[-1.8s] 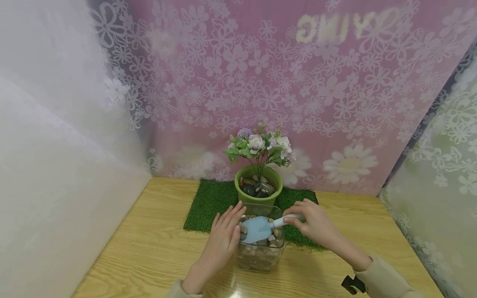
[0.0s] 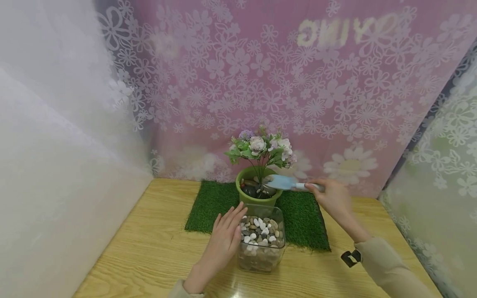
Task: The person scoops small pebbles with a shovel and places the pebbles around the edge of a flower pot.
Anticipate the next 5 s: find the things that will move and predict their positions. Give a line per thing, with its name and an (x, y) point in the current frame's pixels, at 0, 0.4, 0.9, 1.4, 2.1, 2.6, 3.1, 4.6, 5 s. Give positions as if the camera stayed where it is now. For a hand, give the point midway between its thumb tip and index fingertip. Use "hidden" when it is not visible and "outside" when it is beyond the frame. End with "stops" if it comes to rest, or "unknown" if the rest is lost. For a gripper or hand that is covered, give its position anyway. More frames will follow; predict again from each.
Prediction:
small light blue shovel: (292, 184) (278, 182) (268, 180) (266, 176) (265, 176) (265, 175) (285, 188) (266, 222) (266, 228)
scoop of gray pebbles: (268, 180) (257, 180) (250, 180) hidden hidden hidden hidden hidden hidden
right hand: (311, 184) (298, 183) (284, 180) (283, 176) (283, 175) (286, 176) (308, 185) (283, 211) (284, 216)

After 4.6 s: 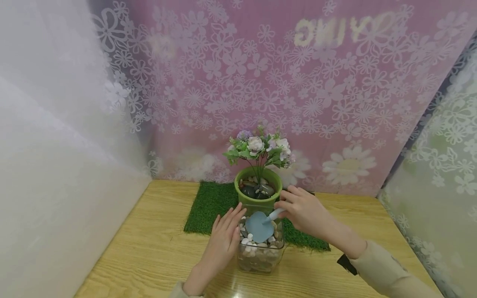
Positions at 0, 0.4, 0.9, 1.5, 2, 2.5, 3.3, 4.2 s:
small light blue shovel: (265, 223) (265, 228) (265, 230) (266, 226) (274, 221) (284, 217) (293, 188) (295, 175)
scoop of white pebbles: hidden (245, 240) (244, 238) (246, 235) (251, 227) (261, 219) (272, 185) (277, 180)
right hand: (281, 211) (283, 216) (284, 220) (286, 217) (295, 215) (307, 212) (317, 185) (312, 172)

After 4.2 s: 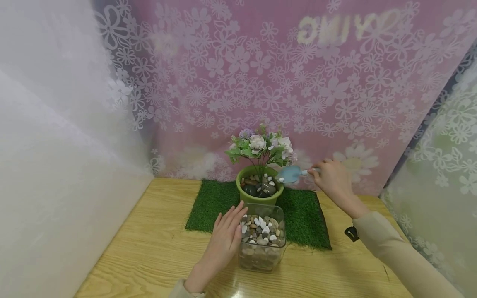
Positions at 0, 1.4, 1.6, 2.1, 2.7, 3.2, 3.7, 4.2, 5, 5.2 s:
small light blue shovel: (297, 174) (283, 172) (282, 173) (285, 175) (295, 171) (289, 189) (278, 211) (273, 221) (268, 226) (267, 227)
scoop of white pebbles: (279, 179) hidden hidden (270, 179) stops
right hand: (314, 171) (300, 170) (298, 170) (302, 169) (318, 169) (314, 184) (298, 200) (289, 207) (287, 214) (286, 216)

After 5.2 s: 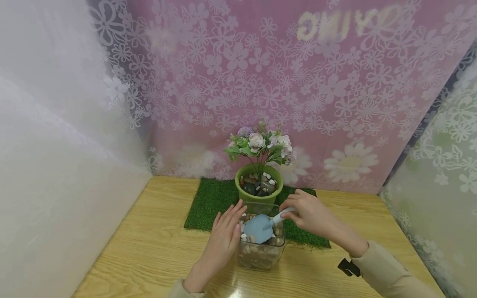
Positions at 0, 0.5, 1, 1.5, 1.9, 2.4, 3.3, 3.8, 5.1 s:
small light blue shovel: (266, 226) (266, 229) (266, 229) (274, 223) (286, 211) (296, 185) (298, 180) (300, 177) (291, 193)
scoop of white and tan pebbles: (247, 238) (245, 237) (246, 236) (251, 230) (262, 216) (274, 185) (277, 183) (270, 186) hidden
right hand: (285, 215) (286, 218) (288, 219) (298, 215) (311, 206) (322, 183) (317, 178) (319, 175) (315, 189)

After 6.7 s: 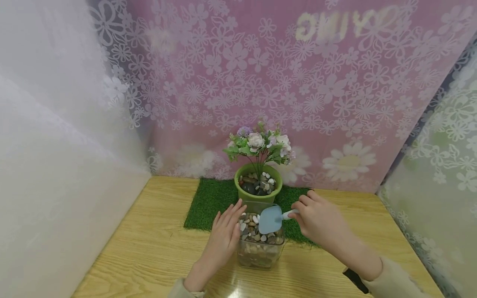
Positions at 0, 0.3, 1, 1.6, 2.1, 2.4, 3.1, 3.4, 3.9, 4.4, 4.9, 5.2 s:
small light blue shovel: (276, 219) (271, 221) (268, 220) (275, 214) (291, 191) (297, 181) (300, 177) (301, 177) (300, 175) (298, 174) (293, 182) (289, 188)
small white pebble: hidden hidden (247, 221) (251, 216) (267, 189) (275, 178) (280, 179) (281, 179) (275, 187) stops
right hand: (296, 212) (290, 213) (291, 215) (299, 211) (317, 189) (321, 180) (319, 177) (318, 175) (318, 173) (318, 174) (318, 179) (314, 185)

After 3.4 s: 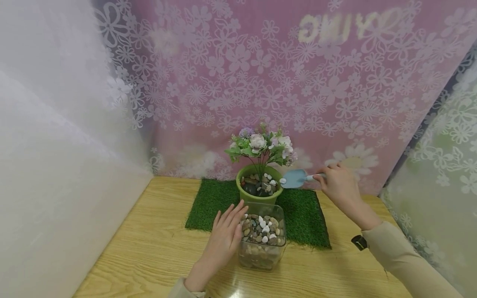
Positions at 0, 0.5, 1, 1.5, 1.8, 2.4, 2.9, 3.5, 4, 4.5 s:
small light blue shovel: (303, 178) (302, 176) (300, 175) (295, 183) (291, 189) (275, 216) (269, 225) (268, 227) (269, 228) (277, 222)
small white pebble: (282, 180) (276, 188) stops
oblong white pebble: hidden hidden hidden hidden hidden hidden hidden hidden (245, 230) (252, 222)
right hand: (320, 177) (320, 174) (320, 175) (320, 181) (316, 186) (297, 209) (288, 218) (288, 220) (290, 221) (302, 216)

